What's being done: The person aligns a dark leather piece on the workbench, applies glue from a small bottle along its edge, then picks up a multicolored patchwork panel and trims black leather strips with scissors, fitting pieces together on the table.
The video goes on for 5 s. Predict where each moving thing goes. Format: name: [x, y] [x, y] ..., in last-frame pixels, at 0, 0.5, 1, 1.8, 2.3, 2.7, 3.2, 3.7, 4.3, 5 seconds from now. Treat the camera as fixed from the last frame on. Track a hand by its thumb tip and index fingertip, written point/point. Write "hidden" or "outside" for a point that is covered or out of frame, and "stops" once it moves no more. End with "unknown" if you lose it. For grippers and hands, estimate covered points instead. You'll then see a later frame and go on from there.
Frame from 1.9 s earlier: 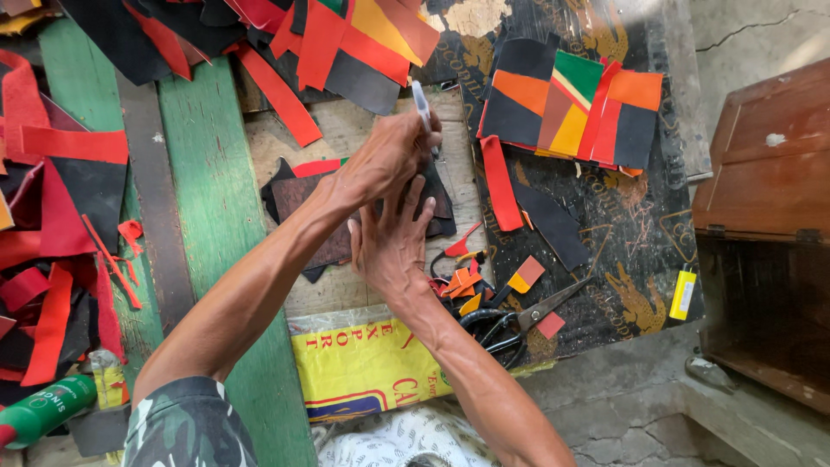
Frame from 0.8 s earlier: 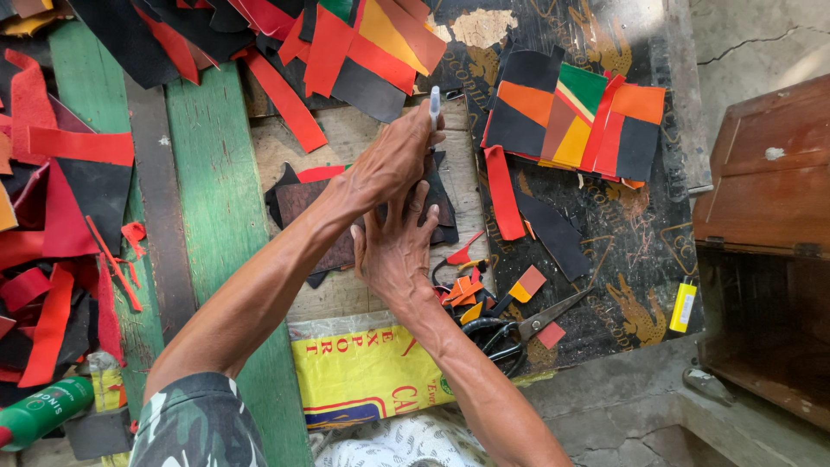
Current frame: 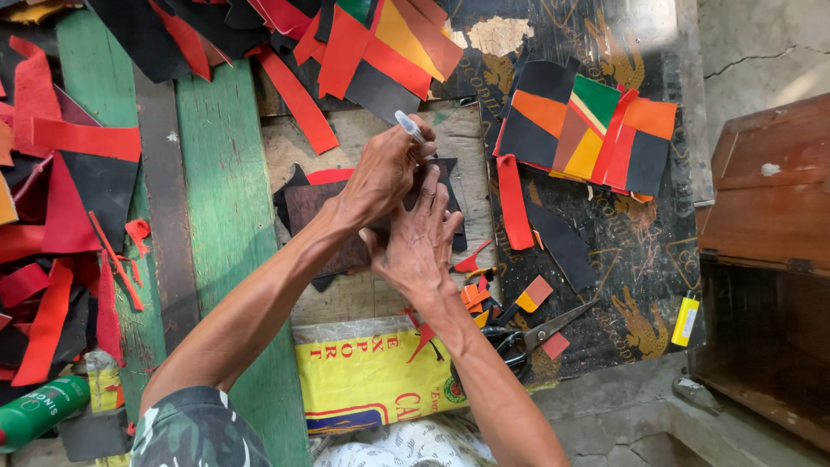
white pen: [411, 130] [412, 133] [398, 149] [390, 148] [369, 146] [365, 142] [455, 136] [453, 149] [315, 148] [341, 161]
left hand: [415, 147]/[425, 136] [425, 149]/[426, 139] [403, 169]/[410, 148] [396, 164]/[400, 149] [373, 172]/[378, 151] [374, 159]/[375, 148] [419, 149]/[419, 144] [419, 158]/[415, 148] [348, 151]/[359, 152] [365, 172]/[365, 167]
right hand: [366, 235]/[398, 178] [364, 232]/[395, 178] [364, 232]/[393, 171] [364, 231]/[379, 185] [361, 228]/[370, 181] [362, 228]/[372, 179] [358, 230]/[369, 180] [359, 226]/[373, 179] [362, 235]/[370, 185] [347, 246]/[348, 198]

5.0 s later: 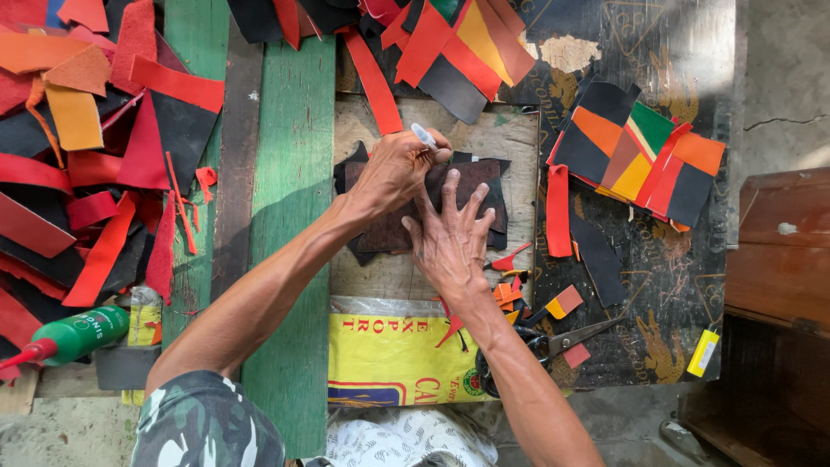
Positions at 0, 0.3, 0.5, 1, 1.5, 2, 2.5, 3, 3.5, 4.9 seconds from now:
white pen: [425, 139] [407, 153] [390, 154] [380, 155] [370, 158] [330, 156] [324, 167] [328, 197] [318, 232] [299, 232]
left hand: [446, 152]/[445, 148] [426, 162]/[425, 156] [408, 163]/[409, 158] [403, 165]/[405, 158] [387, 170]/[389, 163] [350, 165]/[348, 163] [336, 173]/[336, 167] [335, 187]/[336, 179] [333, 229]/[332, 221] [321, 247]/[316, 242]
right hand: [408, 222]/[418, 176] [408, 222]/[418, 176] [408, 222]/[417, 176] [403, 226]/[411, 178] [384, 235]/[389, 181] [383, 235]/[371, 185] [376, 240]/[371, 185] [378, 243]/[363, 188] [371, 245]/[360, 190] [366, 248]/[357, 193]

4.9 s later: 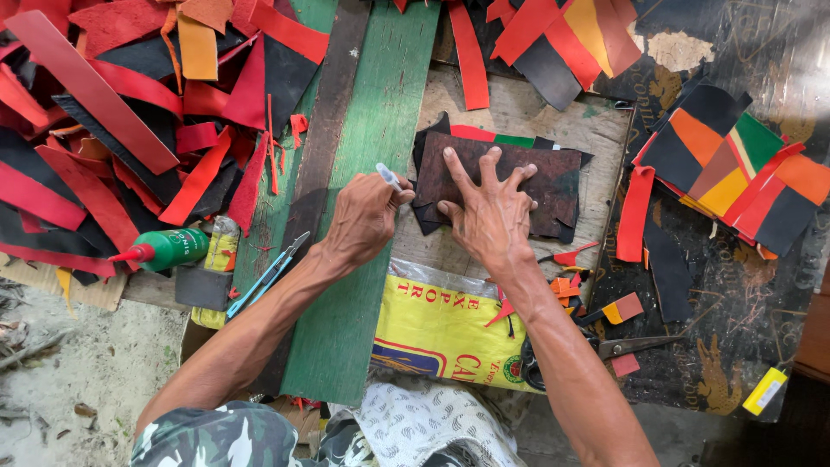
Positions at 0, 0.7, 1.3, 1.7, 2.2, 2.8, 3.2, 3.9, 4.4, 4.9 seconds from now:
white pen: [390, 179] [399, 149] [383, 164] [394, 188] [396, 181] [429, 187] [419, 201] [426, 188] [416, 186] [430, 194]
left hand: [408, 197]/[404, 191] [416, 148]/[415, 133] [405, 186]/[403, 181] [409, 204]/[408, 195] [408, 198]/[408, 190] [429, 198]/[429, 191] [417, 211]/[418, 205] [416, 204]/[422, 196] [419, 208]/[421, 201] [421, 212]/[425, 205]

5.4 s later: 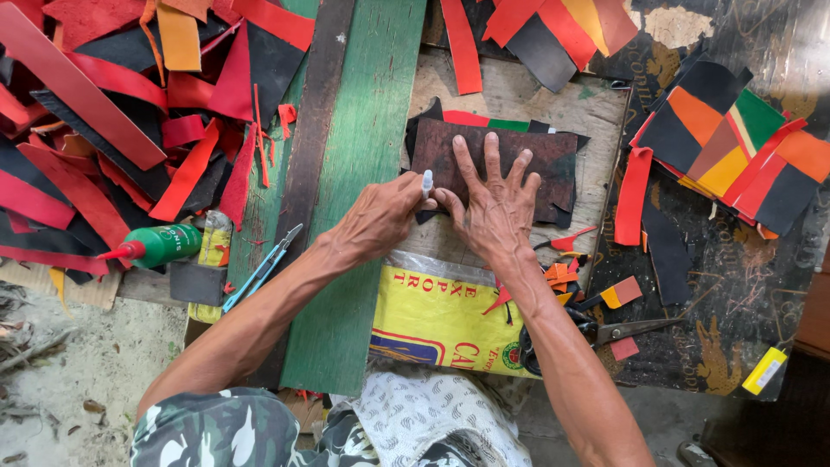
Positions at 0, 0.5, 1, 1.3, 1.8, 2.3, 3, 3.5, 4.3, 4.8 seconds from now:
white pen: [427, 184] [430, 178] [435, 177] [453, 187] [449, 184] [496, 211] [516, 214] [530, 206] [539, 214] [549, 226]
left hand: [415, 203]/[424, 191] [435, 202]/[439, 193] [436, 202]/[440, 194] [434, 208]/[450, 196] [446, 206]/[452, 199] [486, 222]/[494, 211] [503, 226]/[510, 216] [517, 222]/[530, 212] [531, 224]/[557, 217] [545, 232]/[573, 226]
right hand: [443, 194]/[458, 138] [456, 203]/[460, 146] [461, 202]/[462, 146] [469, 205]/[462, 149] [472, 215]/[476, 168] [495, 212]/[486, 172] [526, 219]/[499, 188] [548, 221]/[516, 193] [554, 215]/[524, 193] [543, 217]/[526, 193]

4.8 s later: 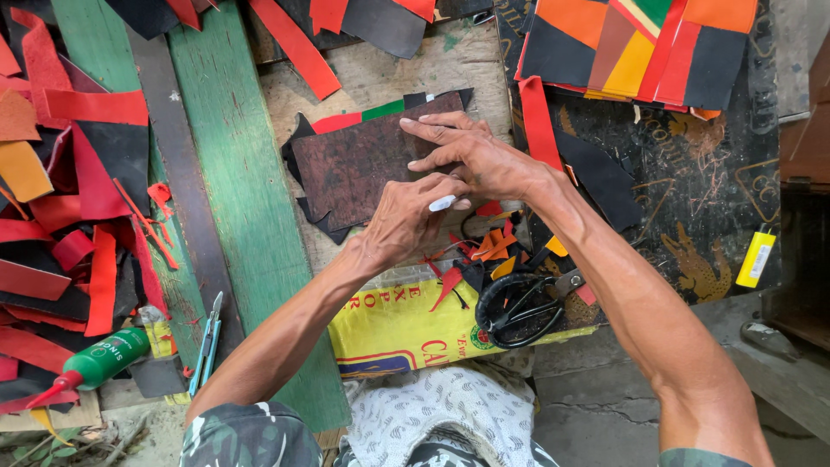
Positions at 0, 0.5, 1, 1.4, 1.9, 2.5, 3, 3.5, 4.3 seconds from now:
white pen: [444, 204] [439, 210] [417, 201] [393, 188] [362, 152] [274, 199] [362, 211] [386, 209] [379, 196]
left hand: [445, 211]/[465, 197] [444, 215]/[461, 194] [420, 213]/[434, 196] [410, 200]/[417, 190] [350, 191]/[344, 194] [292, 219]/[312, 226] [375, 233]/[376, 224] [384, 233]/[390, 208] [386, 224]/[389, 208]
right hand: [445, 192]/[414, 175] [451, 187]/[411, 174] [458, 184]/[411, 174] [459, 183]/[409, 172] [452, 184]/[407, 176] [410, 226]/[378, 196] [414, 224]/[381, 196] [415, 220]/[387, 193] [411, 220]/[397, 196]

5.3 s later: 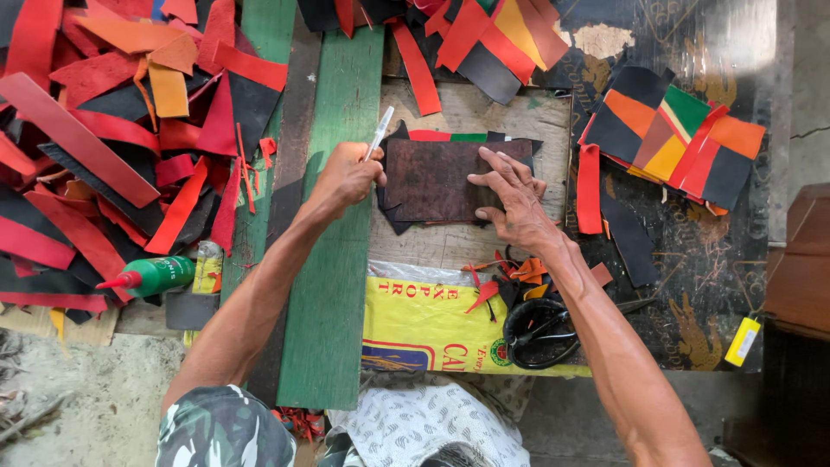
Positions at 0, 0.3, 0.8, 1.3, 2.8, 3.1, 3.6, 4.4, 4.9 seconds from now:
white pen: [377, 139] [393, 148] [404, 135] [410, 151] [469, 122] [454, 102] [196, 66] [329, 155] [345, 203]
dark brown rectangular template: [458, 180] [458, 180] [460, 181] [462, 181] [481, 178] [473, 158] [303, 55] [294, 112] [294, 112]
left hand: [378, 168]/[384, 166] [383, 176]/[384, 184] [420, 160]/[410, 163] [387, 172]/[387, 171] [485, 143]/[456, 165] [454, 143]/[433, 156] [247, 88]/[248, 81] [357, 189]/[347, 164] [494, 206]/[502, 168]
right hand: [481, 219]/[472, 184] [480, 220]/[472, 182] [484, 216]/[478, 165] [491, 217]/[482, 173] [501, 204]/[485, 164] [510, 190]/[492, 160] [558, 231]/[558, 207] [545, 236]/[546, 214] [531, 201]/[526, 163]

